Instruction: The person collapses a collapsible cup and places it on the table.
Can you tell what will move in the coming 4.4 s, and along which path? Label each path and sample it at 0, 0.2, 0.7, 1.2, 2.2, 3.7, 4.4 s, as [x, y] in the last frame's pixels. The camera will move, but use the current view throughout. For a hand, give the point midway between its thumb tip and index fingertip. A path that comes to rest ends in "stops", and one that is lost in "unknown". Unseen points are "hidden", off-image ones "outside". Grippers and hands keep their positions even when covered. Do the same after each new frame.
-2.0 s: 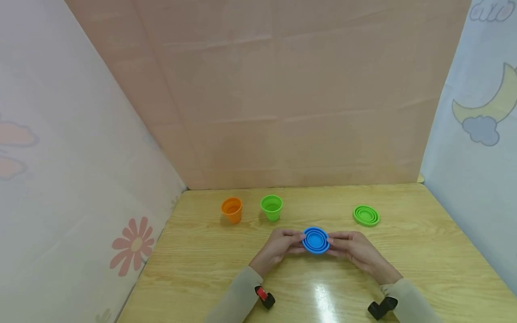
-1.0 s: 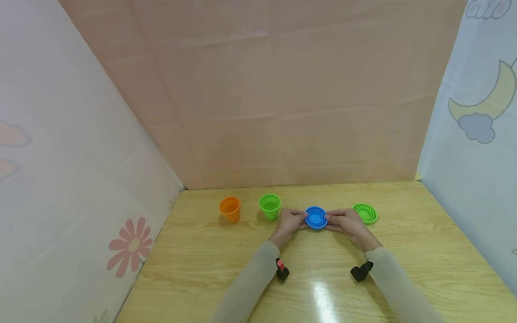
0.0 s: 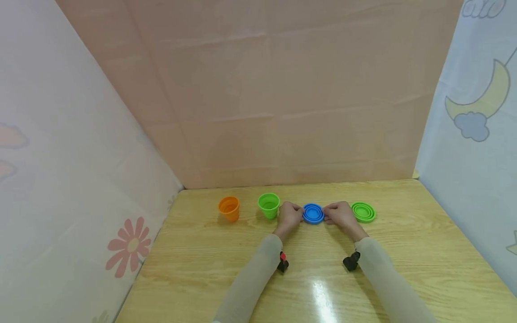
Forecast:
green collapsible cup: [269, 205] [269, 205] [269, 205] [269, 205] [270, 205] [278, 211] [298, 234]
left hand: [309, 213] [308, 217] [305, 235] [275, 234] [270, 208] [277, 211] [299, 237]
right hand: [329, 213] [331, 211] [320, 201] [295, 203] [276, 206] [285, 213] [306, 237]

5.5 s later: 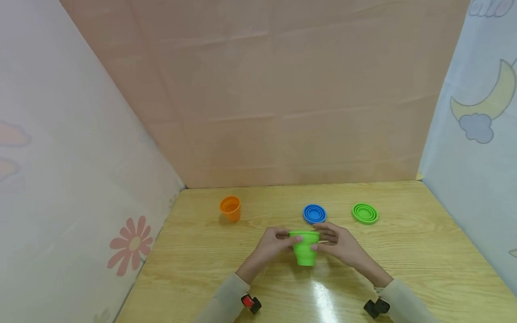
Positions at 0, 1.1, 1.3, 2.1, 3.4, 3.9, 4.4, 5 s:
left hand: [306, 240] [302, 239] [304, 239] [307, 245] [308, 253] [307, 251] [300, 245] [300, 243]
right hand: [318, 238] [319, 246] [319, 248] [319, 247] [320, 254] [320, 250] [316, 249] [313, 249]

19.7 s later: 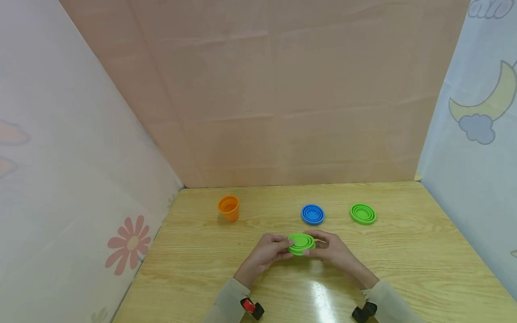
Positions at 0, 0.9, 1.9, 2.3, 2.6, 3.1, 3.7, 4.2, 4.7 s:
green collapsible cup: [301, 244] [300, 242] [293, 242] [281, 228] [276, 225] [271, 218] [268, 215] stops
left hand: [299, 246] [297, 244] [289, 240] [277, 228] [272, 224] [267, 218] [264, 215] stops
right hand: [308, 245] [310, 245] [307, 243] [293, 230] [289, 226] [283, 220] [279, 215] stops

